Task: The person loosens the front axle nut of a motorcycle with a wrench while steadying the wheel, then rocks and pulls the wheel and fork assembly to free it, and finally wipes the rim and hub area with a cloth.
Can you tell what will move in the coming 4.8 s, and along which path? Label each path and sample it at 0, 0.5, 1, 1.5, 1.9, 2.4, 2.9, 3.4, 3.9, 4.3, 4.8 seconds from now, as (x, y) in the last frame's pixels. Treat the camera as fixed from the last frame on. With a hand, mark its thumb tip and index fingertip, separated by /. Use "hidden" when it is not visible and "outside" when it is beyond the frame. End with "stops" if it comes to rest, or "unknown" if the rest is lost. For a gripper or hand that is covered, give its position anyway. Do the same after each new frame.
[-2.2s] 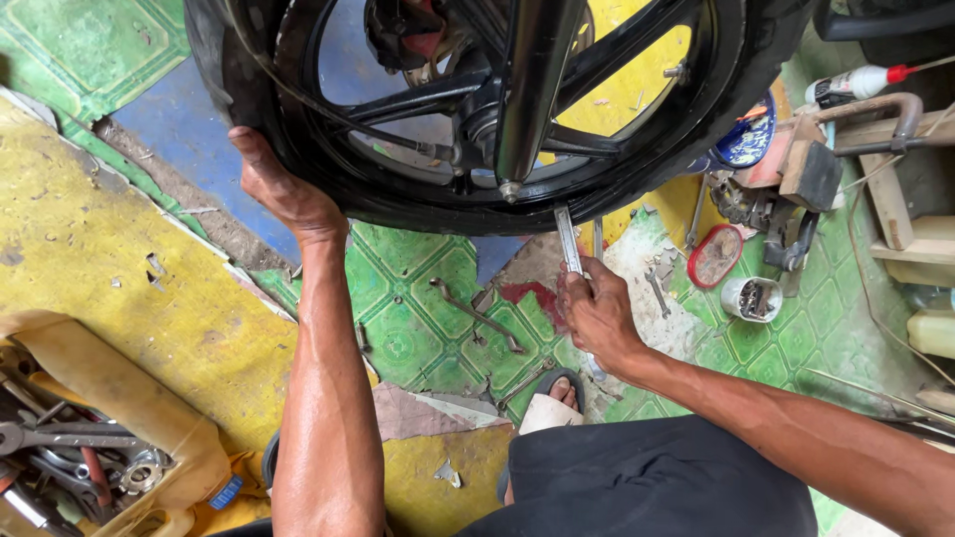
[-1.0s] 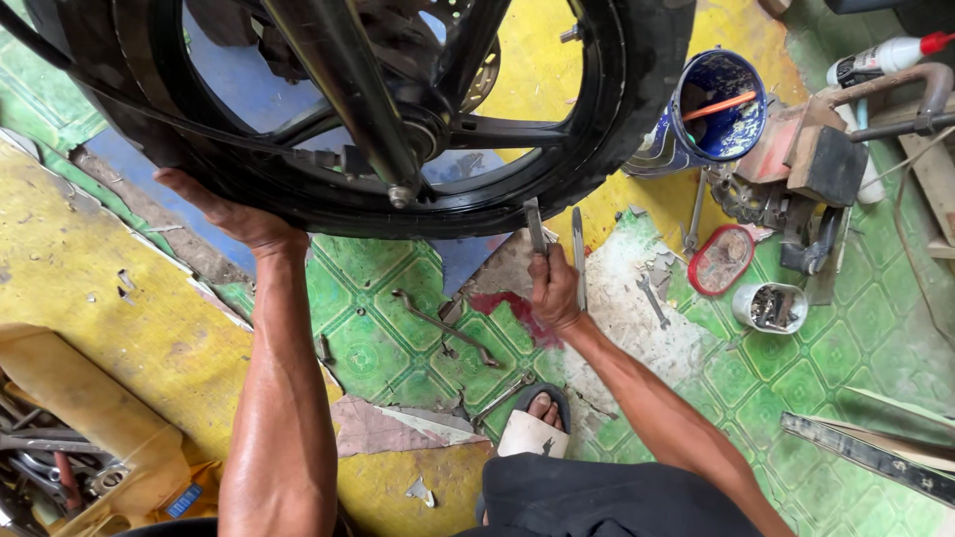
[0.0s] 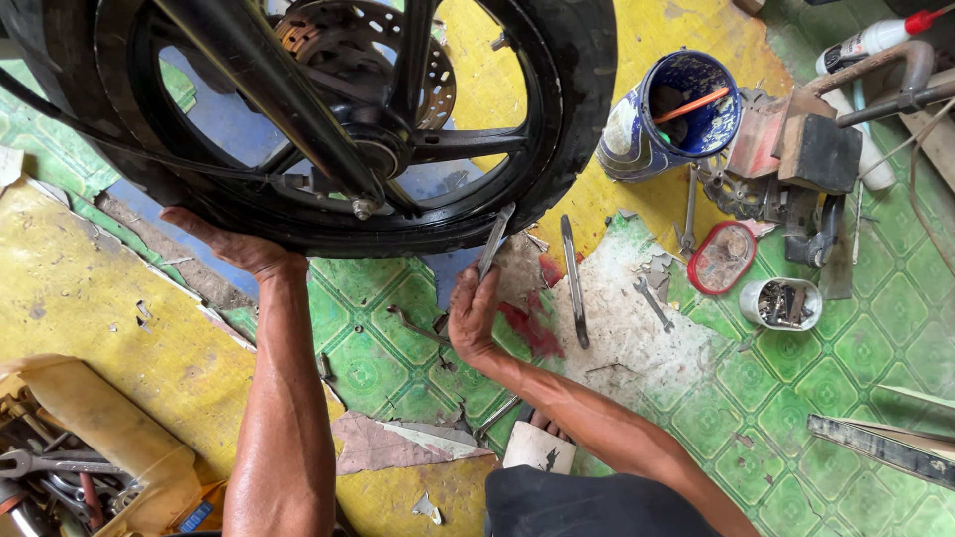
black motorcycle wheel with tire: (340, 104) (343, 106) (336, 94) (342, 100) (343, 86) (336, 102) (347, 94) (355, 98) (368, 105) (374, 113) (361, 106)
flat steel tire lever: (485, 265) (536, 326) (551, 347) stops
left hand: (145, 211)/(162, 158) (200, 227)/(207, 189) (460, 59)/(364, 18) (433, 3)/(395, 24) (454, 1)/outside outside (503, 19)/(487, 41) (347, 109)/(333, 68) (228, 29)/outside (301, 32)/outside unknown
right hand: (469, 252)/(467, 256) (526, 321)/(531, 299) outside/(568, 29) outside/(566, 24) outside outside outside (401, 24)/outside (427, 36)/outside (436, 39)/outside (320, 12)/outside

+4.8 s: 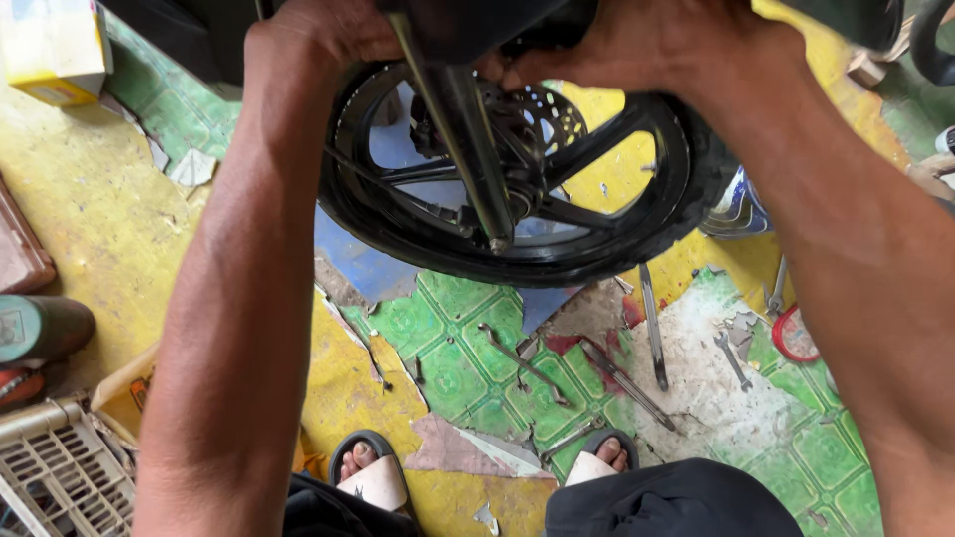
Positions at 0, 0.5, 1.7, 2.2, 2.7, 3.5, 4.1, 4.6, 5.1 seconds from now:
black motorcycle wheel with tire: (515, 157) (517, 159) (540, 135) (551, 128) (552, 127) (579, 150) (554, 154) (506, 160) (482, 149)
flat steel tire lever: (627, 385) (627, 385) (653, 234) (619, 263) (666, 263) (663, 350) (667, 315) (593, 313) (563, 303)
right hand: (499, 83)/(505, 42) (601, 348)/(617, 330) (642, 246)/(638, 240) (610, 259)/(620, 263) (645, 291)/(642, 274) (654, 322)/(662, 299) (666, 314)/(676, 284) (584, 305)/(583, 301) (544, 294)/(542, 288)

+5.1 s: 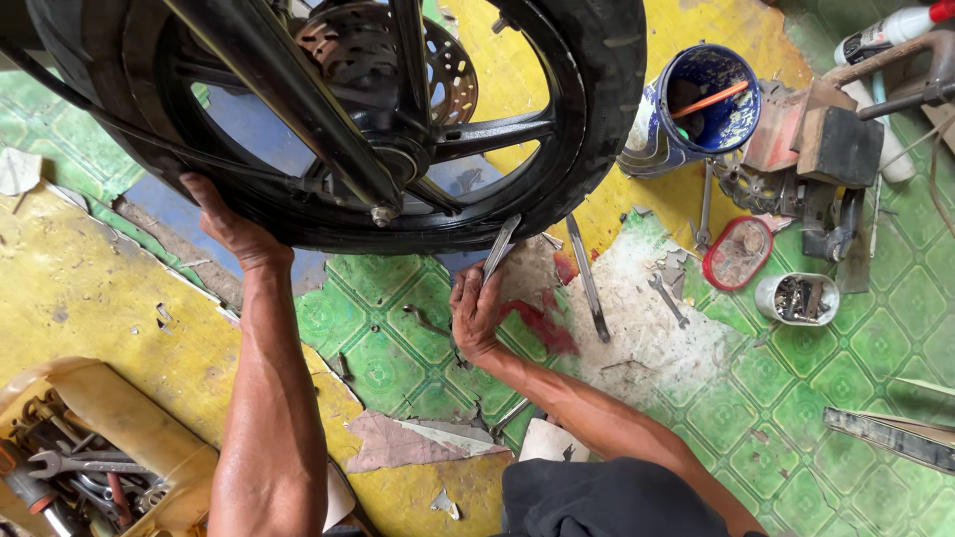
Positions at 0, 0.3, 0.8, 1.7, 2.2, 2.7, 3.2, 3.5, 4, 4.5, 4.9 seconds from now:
black motorcycle wheel with tire: (366, 107) (363, 108) (375, 112) (384, 117) (396, 110) (401, 103) (423, 111) (424, 113) (422, 115) (417, 115) (413, 110)
flat steel tire lever: (488, 268) (479, 269) (517, 286) (650, 237) (599, 306) (555, 329) (555, 329) (555, 329) (555, 329) (555, 329) (578, 333)
left hand: (176, 170)/(229, 154) (180, 176)/(225, 150) (312, 206)/(252, 231) (504, 245)/(484, 220) (483, 251)/(472, 225) (487, 250)/(476, 223) (474, 260)/(470, 229) (472, 256)/(469, 235) (464, 253)/(464, 237) (485, 252)/(475, 227) (476, 251)/(462, 227)
right hand: (470, 262)/(469, 256) (458, 258)/(460, 255) (513, 280)/(500, 298) (598, 238)/(607, 225) (613, 305)/(613, 305) (525, 247)/(507, 217) (504, 245)/(488, 221) (492, 247)/(481, 232) (495, 257)/(483, 230) (552, 307)/(552, 288) (583, 335)/(581, 324)

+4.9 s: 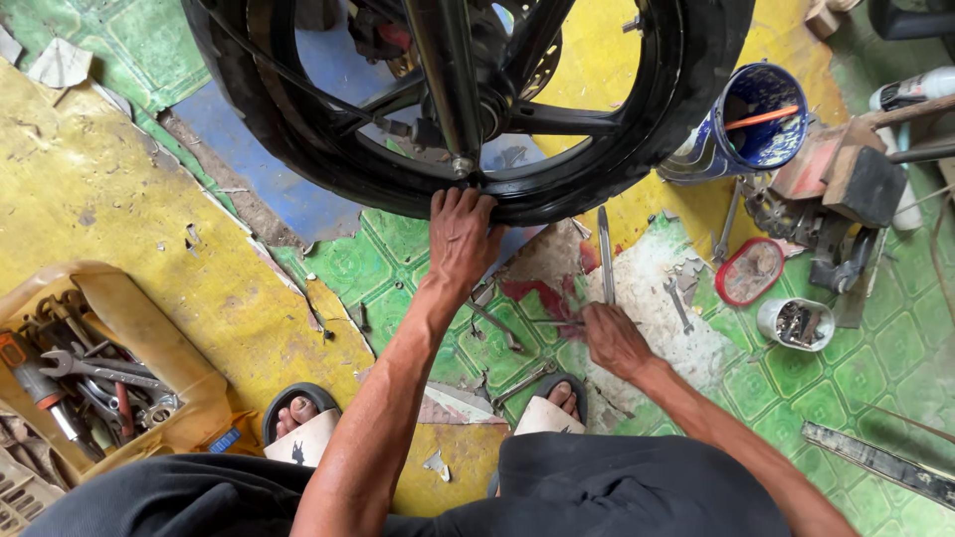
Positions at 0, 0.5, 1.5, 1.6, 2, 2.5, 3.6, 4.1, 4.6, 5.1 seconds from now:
black motorcycle wheel with tire: (470, 78) (492, 66) (523, 76) (528, 71) (545, 81) (533, 96) (445, 87) (425, 87) (471, 72) (521, 59)
flat steel tire lever: (585, 325) (592, 200) (596, 236) (596, 238) (618, 263) (566, 295) (547, 259) (569, 268) (556, 308) (614, 177)
left hand: (503, 230)/(494, 203) (299, 144)/(256, 146) (326, 136)/(322, 100) (332, 139)/(328, 101) (357, 159)/(353, 128) (329, 156)/(326, 125) (299, 184)/(323, 154) (356, 213)/(375, 181) (323, 182)/(304, 178) (496, 227)/(486, 195)
right hand: (585, 329)/(585, 319) (599, 216)/(602, 195) (577, 231)/(575, 235) (590, 253)/(591, 249) (590, 254)/(599, 252) (564, 276)/(559, 255) (540, 258)/(542, 250) (550, 274)/(544, 266) (543, 312)/(550, 295) (568, 189)/(580, 191)

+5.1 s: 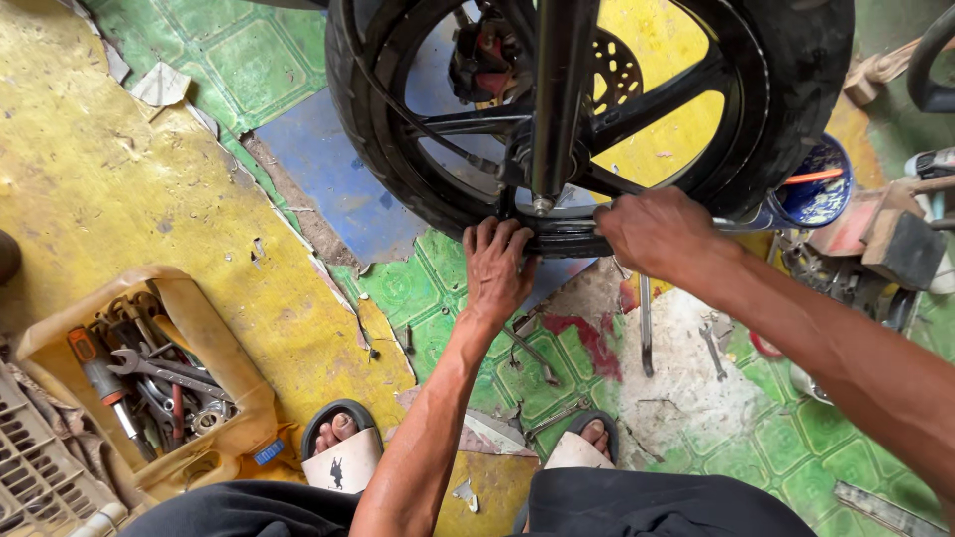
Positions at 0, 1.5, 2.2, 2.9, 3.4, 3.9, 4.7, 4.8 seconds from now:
black motorcycle wheel with tire: (575, 107) (575, 117) (586, 123) (600, 120) (609, 135) (592, 145) stops
flat steel tire lever: (664, 224) (764, 197) (677, 244) (685, 282) (691, 309) (637, 310) (635, 292) (645, 301)
left hand: (535, 260)/(529, 229) (357, 122)/(372, 133) (375, 87)/(369, 73) (423, 103)/(397, 68) (420, 125)/(403, 102) (409, 127)/(402, 109) (414, 161)/(417, 141) (413, 164)/(418, 146)
right hand: (611, 230)/(621, 232) (730, 216)/(743, 226) (662, 256)/(657, 256) (658, 275)/(681, 276) (668, 303)/(692, 325) (629, 296)/(643, 295) (643, 259)/(641, 260) (647, 272)/(646, 269)

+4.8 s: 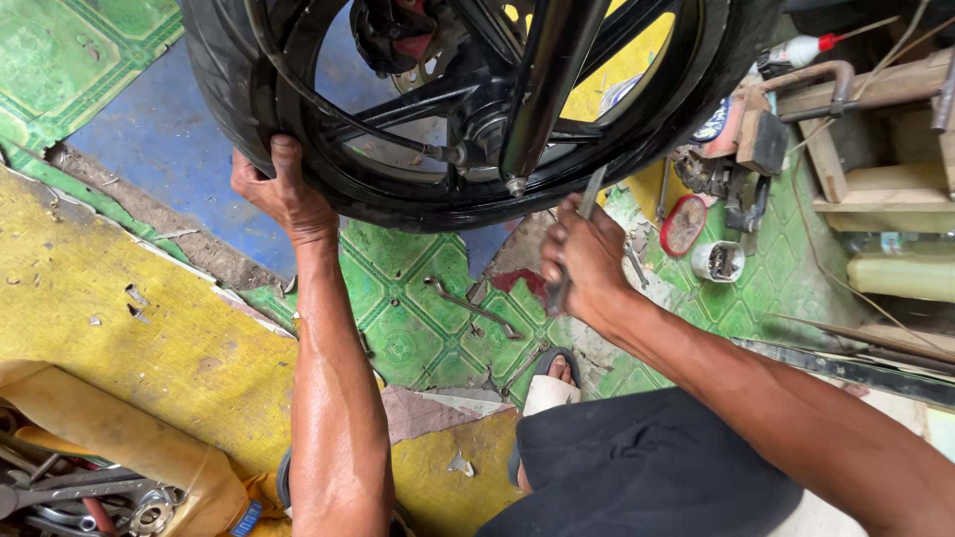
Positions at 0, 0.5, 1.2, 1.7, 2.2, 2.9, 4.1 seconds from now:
black motorcycle wheel with tire: (489, 87) (458, 94) (394, 64) (359, 56) (351, 68) (433, 59) (459, 53)
flat steel tire lever: (573, 243) (593, 262) (519, 211) (542, 189) (506, 255) (583, 283) (583, 283)
left hand: (281, 141)/(276, 114) (222, 152)/(242, 148) (164, 159)/(195, 137) (185, 181)/(167, 128) (186, 170)/(191, 125) (104, 27)/outside outside
right hand: (562, 209)/(560, 205) (564, 247)/(556, 219) (466, 201)/(481, 198) (469, 187)/(485, 188) (459, 239)/(454, 234) (574, 25)/outside outside

